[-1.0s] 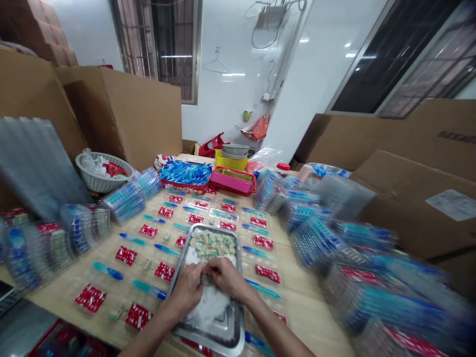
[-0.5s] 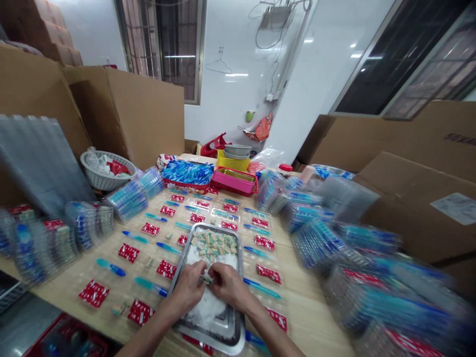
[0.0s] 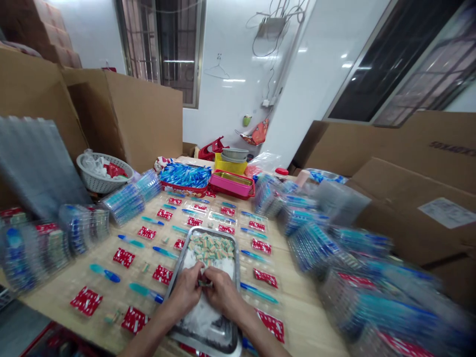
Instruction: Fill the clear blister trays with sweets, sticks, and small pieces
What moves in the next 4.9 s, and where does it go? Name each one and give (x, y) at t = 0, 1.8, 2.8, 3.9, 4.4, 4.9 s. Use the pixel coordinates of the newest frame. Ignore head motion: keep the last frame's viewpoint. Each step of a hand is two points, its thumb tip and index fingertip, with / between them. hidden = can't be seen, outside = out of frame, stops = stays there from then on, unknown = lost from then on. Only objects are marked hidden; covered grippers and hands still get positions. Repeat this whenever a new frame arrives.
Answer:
small bundle of beige-green pieces: (203, 278) (246, 242) stops
small bundle of beige-green pieces: hidden hidden (207, 252) (202, 278) stops
left hand: (196, 288)/(206, 272) (193, 275)/(198, 268) (205, 255)/(208, 256) (194, 281)/(198, 282) stops
right hand: (211, 289)/(202, 286) (250, 240)/(246, 243) (215, 258)/(209, 254) (213, 284)/(206, 281) (213, 286)/(204, 279) (212, 289)/(203, 287)

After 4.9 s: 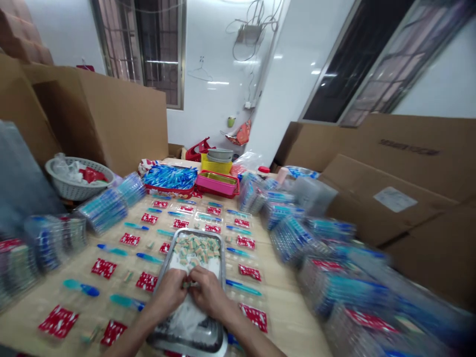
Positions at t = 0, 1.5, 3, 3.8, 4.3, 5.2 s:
small bundle of beige-green pieces: (188, 282) (188, 281) (230, 268) hidden hidden hidden
small bundle of beige-green pieces: hidden hidden hidden hidden (193, 275) (184, 286)
right hand: (198, 289)/(189, 288) (194, 286)/(187, 291) (237, 265)/(232, 271) (209, 273)/(203, 278) (200, 277)/(193, 280) (199, 261)/(195, 263)

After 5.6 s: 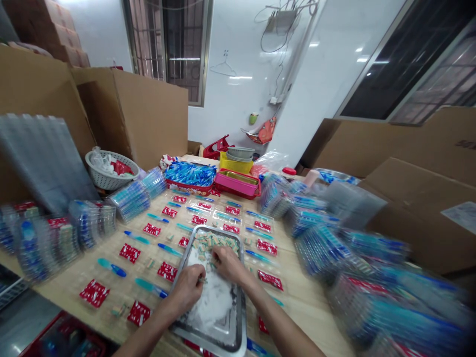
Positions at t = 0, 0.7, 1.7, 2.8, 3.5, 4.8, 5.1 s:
small bundle of beige-green pieces: (202, 280) (204, 280) (204, 281) (202, 279) (203, 278) (252, 218) (251, 213)
right hand: (220, 262)/(214, 260) (213, 284)/(207, 284) (211, 291)/(201, 288) (211, 280)/(205, 286) (217, 287)/(205, 280) (249, 222)/(250, 221) (248, 214)/(250, 216)

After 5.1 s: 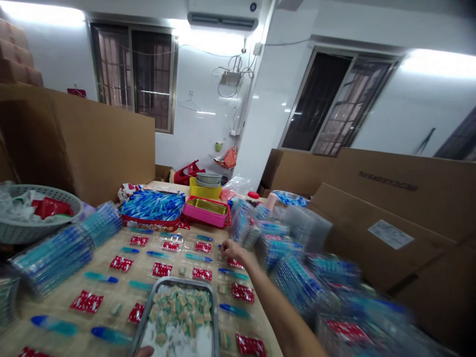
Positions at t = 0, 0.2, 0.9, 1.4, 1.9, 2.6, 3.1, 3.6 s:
small bundle of beige-green pieces: (221, 251) (220, 254) (218, 258) (216, 263) stops
small bundle of beige-green pieces: hidden hidden hidden hidden outside outside outside (166, 342)
right hand: (218, 251)/(221, 252) (219, 254)/(221, 254) (216, 265)/(213, 265) (178, 356)/outside (167, 316)/(160, 322) (169, 321)/(162, 325) (164, 334)/(156, 334) (182, 339)/(171, 340)

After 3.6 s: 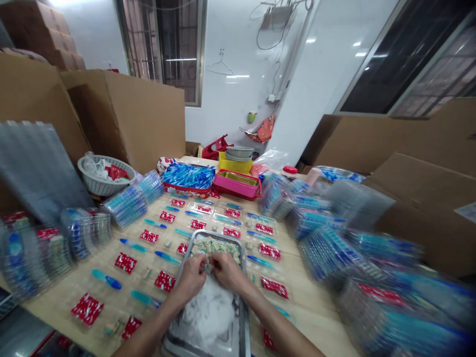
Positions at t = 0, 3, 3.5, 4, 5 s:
small bundle of beige-green pieces: (208, 266) (219, 205) (218, 205) (218, 205) hidden
small bundle of beige-green pieces: hidden hidden hidden (201, 241) (209, 269)
right hand: (219, 269)/(211, 268) (223, 209)/(221, 210) (207, 241)/(202, 238) (205, 244)/(203, 245) (215, 276)/(211, 274)

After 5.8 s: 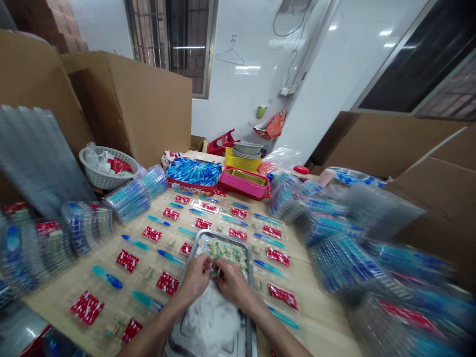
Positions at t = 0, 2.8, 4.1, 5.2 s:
small bundle of beige-green pieces: (213, 271) (201, 200) hidden hidden
left hand: (204, 273)/(213, 267) (202, 278)/(207, 273) (201, 273)/(209, 274) (206, 284)/(217, 275)
right hand: (222, 278)/(213, 273) (201, 202)/(199, 203) (219, 273)/(214, 274) (222, 286)/(214, 282)

